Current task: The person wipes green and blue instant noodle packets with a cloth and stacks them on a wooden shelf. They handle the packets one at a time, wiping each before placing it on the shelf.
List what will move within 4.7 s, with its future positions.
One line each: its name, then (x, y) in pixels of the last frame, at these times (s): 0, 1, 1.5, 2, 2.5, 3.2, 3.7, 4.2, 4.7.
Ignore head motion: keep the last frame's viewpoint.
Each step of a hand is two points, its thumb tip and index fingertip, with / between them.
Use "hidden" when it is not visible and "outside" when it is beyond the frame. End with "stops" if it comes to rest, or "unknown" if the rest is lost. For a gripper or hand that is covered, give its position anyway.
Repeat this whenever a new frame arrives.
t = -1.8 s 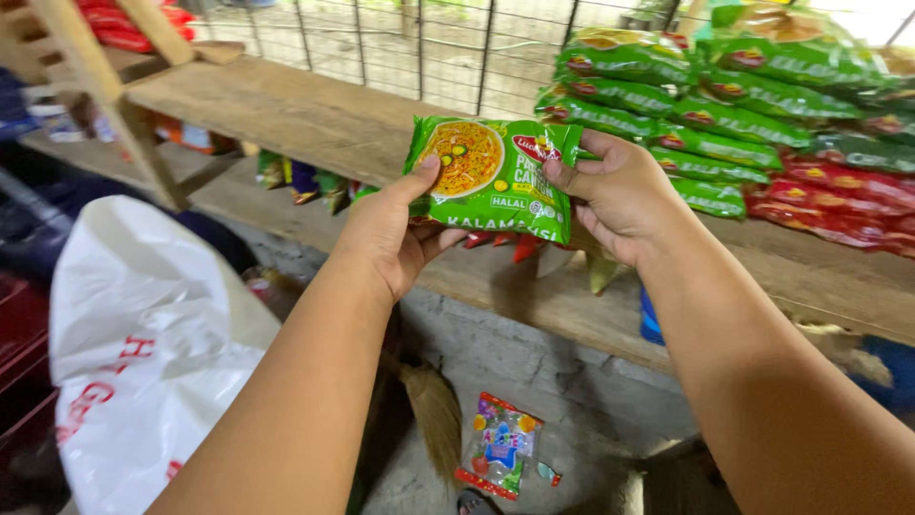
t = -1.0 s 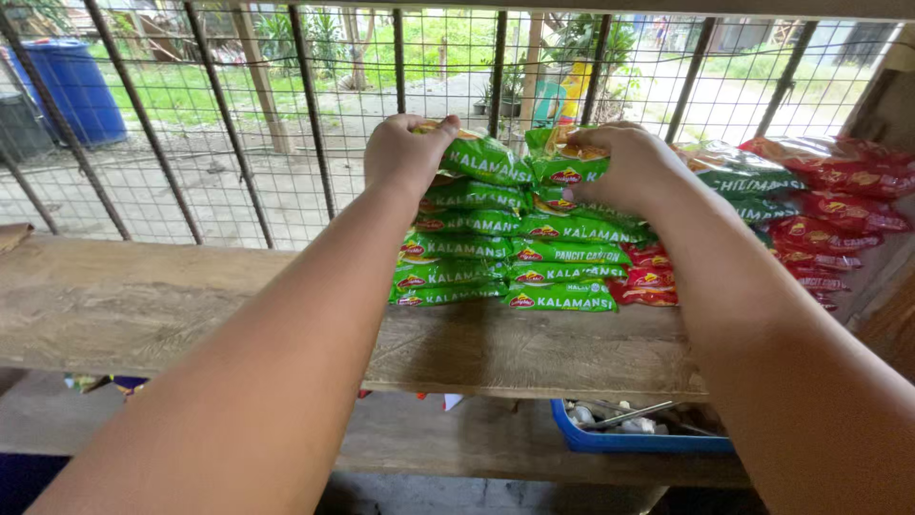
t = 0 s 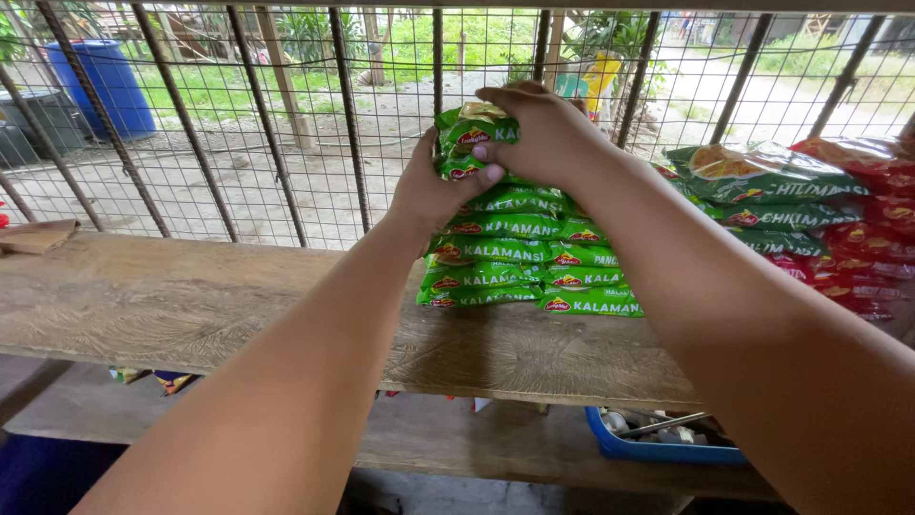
light green Kalamansi noodle packet: (469, 167) (506, 169) (506, 169) (506, 169) hidden hidden hidden hidden hidden
light green Kalamansi noodle packet: (479, 129) (501, 130) (501, 130) (501, 130) hidden hidden hidden hidden hidden
left hand: (500, 175)/(448, 130) (534, 221)/(485, 143) (524, 204)/(469, 133) (63, 465)/(164, 382) unknown
right hand: (481, 155)/(485, 95) (573, 213)/(588, 145) (551, 184)/(553, 133) outside unknown

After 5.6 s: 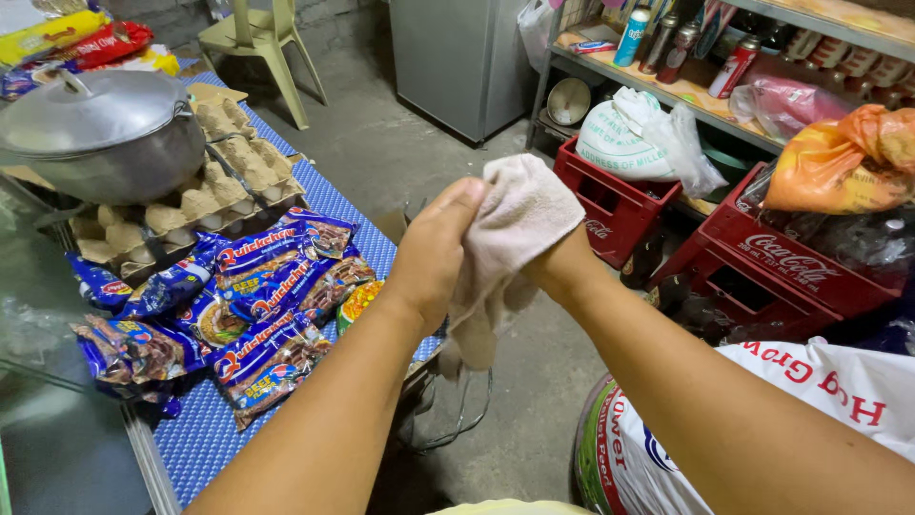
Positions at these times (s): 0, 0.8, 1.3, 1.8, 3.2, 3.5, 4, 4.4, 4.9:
pale pink cloth: (508, 243) (543, 303) (518, 290) (506, 310) (514, 232) (493, 268) (495, 284) (509, 296) (555, 284)
dark green Chilimansi noodle packet: hidden (516, 254) (470, 310) (460, 300) (473, 294) (456, 310) (461, 312) (468, 320) (453, 290)
left hand: (472, 193)/(507, 194) (526, 263)/(525, 219) (478, 223)/(470, 224) (481, 245)/(465, 258) (451, 214)/(445, 227) (450, 208)/(438, 230) (458, 213)/(453, 231) (481, 216)/(469, 231) (402, 211)/(408, 237)
right hand: (470, 218)/(484, 197) (586, 190)/(565, 196) (496, 221)/(497, 216) (510, 212)/(503, 210) (498, 207)/(492, 219) (478, 227)/(463, 214) (475, 228)/(461, 221) (490, 228)/(480, 238) (548, 223)/(543, 231)

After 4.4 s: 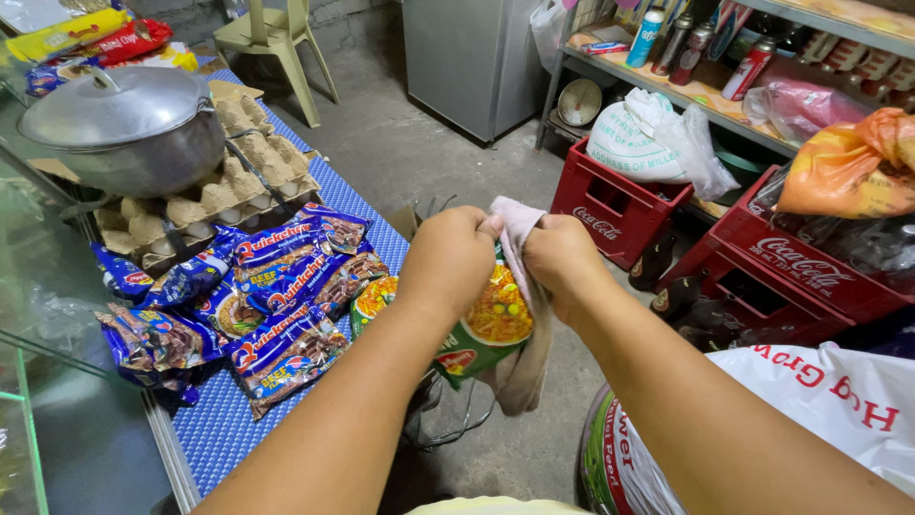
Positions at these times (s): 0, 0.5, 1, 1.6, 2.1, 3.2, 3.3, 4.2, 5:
pale pink cloth: (526, 293) (562, 278) (545, 286) (565, 290) (571, 308) (515, 331) (516, 331) (499, 335) (495, 335)
dark green Chilimansi noodle packet: (486, 315) (465, 284) (512, 218) (504, 237) (500, 223) (464, 227) (454, 224) (451, 217) (412, 223)
left hand: (501, 217)/(488, 231) (423, 211)/(428, 237) (465, 190)/(497, 210) (545, 217)/(528, 213) (515, 217)/(500, 200) (481, 211)/(465, 199) (470, 209)/(452, 195) (474, 214)/(437, 197) (426, 212)/(395, 198)
right hand: (509, 229)/(499, 239) (567, 224)/(562, 232) (561, 187)/(514, 195) (577, 213)/(566, 207) (579, 226)/(574, 199) (548, 221)/(521, 229) (541, 236)/(527, 236) (527, 239)/(503, 244) (488, 257)/(476, 265)

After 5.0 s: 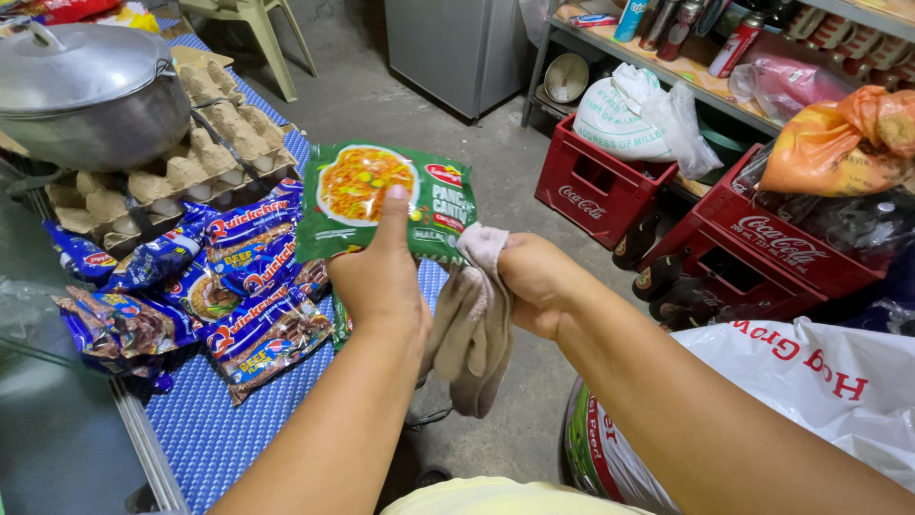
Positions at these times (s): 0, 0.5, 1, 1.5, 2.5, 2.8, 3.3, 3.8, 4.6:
pale pink cloth: (475, 318) (464, 316) (515, 270) (466, 231) (535, 213) (486, 218) (488, 294) (516, 311) (468, 315)
dark green Chilimansi noodle packet: (386, 203) (425, 226) (458, 278) (453, 319) (486, 267) (431, 249) (463, 187) (456, 237) (392, 213)
left hand: (400, 191)/(367, 177) (392, 193)/(324, 219) (472, 231)/(485, 224) (412, 172)/(469, 191) (433, 184)/(482, 199) (380, 188)/(428, 183) (384, 150)/(448, 138) (468, 213)/(446, 201) (382, 194)/(350, 184)
right hand: (467, 238)/(454, 246) (468, 236)/(456, 228) (537, 186)/(507, 206) (443, 260)/(424, 249) (514, 191)/(494, 200) (485, 259)/(488, 271) (522, 189)/(477, 196) (528, 241)/(524, 223) (493, 229)/(473, 243)

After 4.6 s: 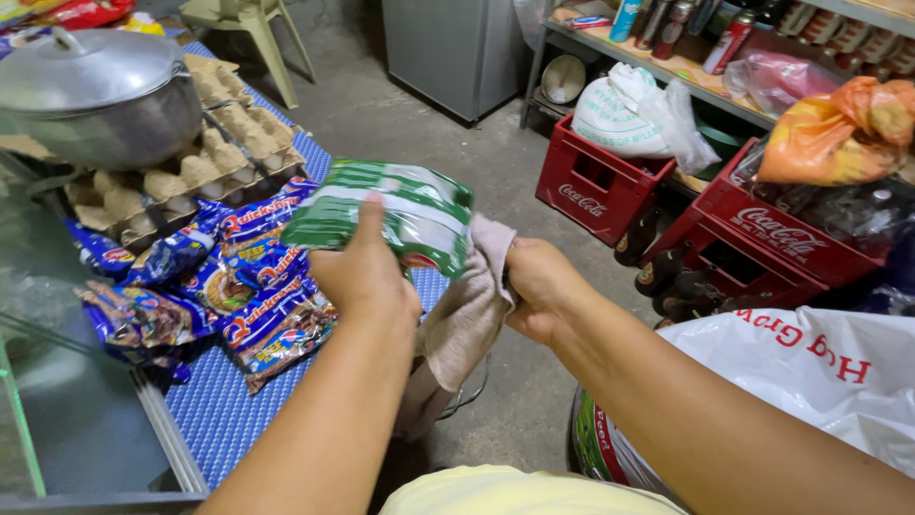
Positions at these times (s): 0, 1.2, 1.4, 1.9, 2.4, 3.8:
pale pink cloth: (465, 315) (340, 311) (221, 238) (280, 317) (280, 317) hidden
dark green Chilimansi noodle packet: (383, 215) (183, 317) (137, 349) (258, 243) (651, 282) hidden
left hand: (373, 197)/(341, 188) (140, 348)/(168, 323) (115, 377)/(137, 334) (273, 252)/(282, 256) (582, 205)/(615, 240) unknown
right hand: (482, 228)/(464, 243) (235, 226)/(221, 245) (83, 55)/(50, 61) (305, 215)/(302, 172) (739, 250)/(699, 266) unknown

